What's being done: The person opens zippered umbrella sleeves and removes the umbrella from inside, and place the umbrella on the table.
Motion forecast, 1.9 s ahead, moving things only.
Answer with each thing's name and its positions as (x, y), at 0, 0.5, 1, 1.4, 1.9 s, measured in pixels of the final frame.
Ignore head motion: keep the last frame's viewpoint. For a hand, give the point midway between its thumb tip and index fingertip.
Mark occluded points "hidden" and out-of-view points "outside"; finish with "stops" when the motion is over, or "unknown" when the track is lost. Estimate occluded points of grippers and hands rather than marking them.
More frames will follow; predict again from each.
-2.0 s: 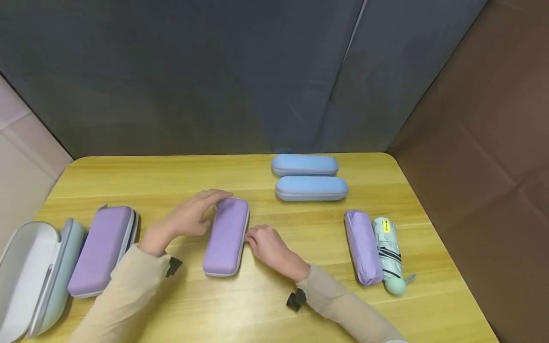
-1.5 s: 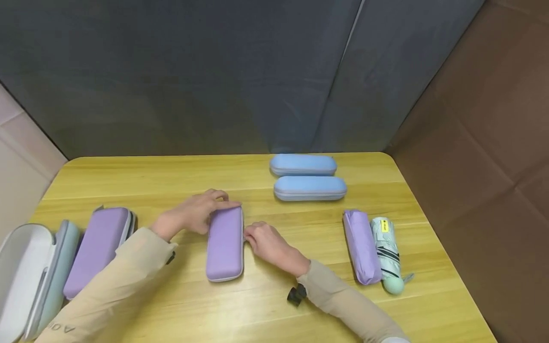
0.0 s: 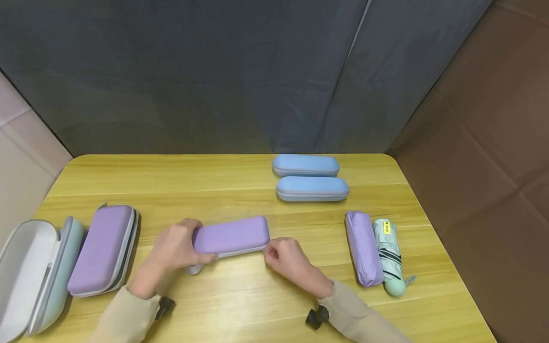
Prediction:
left hand: (198, 241) (198, 243) (190, 244) (188, 237) (204, 210)
right hand: (257, 253) (221, 265) (240, 227) (253, 232) (246, 248)

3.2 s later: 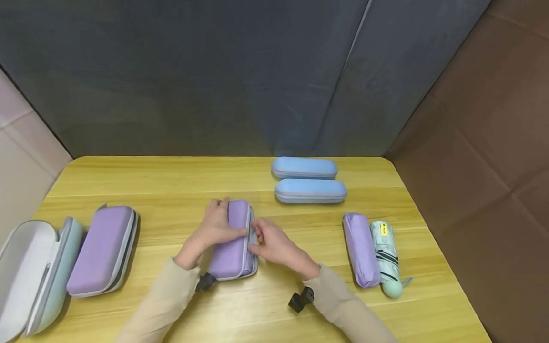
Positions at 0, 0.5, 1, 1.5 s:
purple zippered umbrella case: (233, 240) (226, 240) (223, 239) (169, 237)
purple folded umbrella with black stripes: hidden (238, 240) (238, 239) (301, 237)
left hand: (225, 213) (204, 218) (201, 219) (153, 214)
right hand: (240, 236) (223, 229) (222, 224) (285, 222)

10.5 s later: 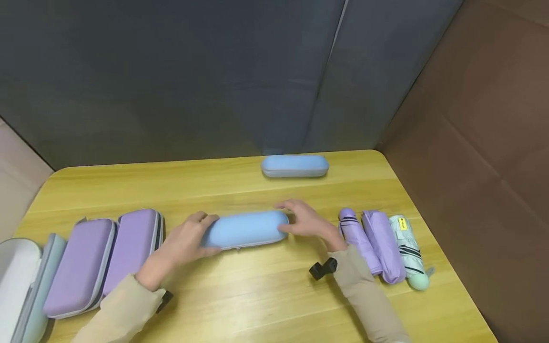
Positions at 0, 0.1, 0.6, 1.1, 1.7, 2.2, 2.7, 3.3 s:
blue zippered umbrella case: (245, 230) (246, 230) (246, 230) (241, 229) (234, 229) (232, 229) (233, 230) (188, 235)
blue folded umbrella with black pattern: hidden hidden hidden hidden (245, 231) (246, 229) (249, 229) (307, 228)
left hand: (208, 232) (209, 229) (220, 202) (237, 195) (217, 204) (212, 213) (211, 211) (164, 213)
right hand: (261, 218) (265, 226) (248, 249) (236, 255) (235, 234) (227, 229) (239, 224) (292, 225)

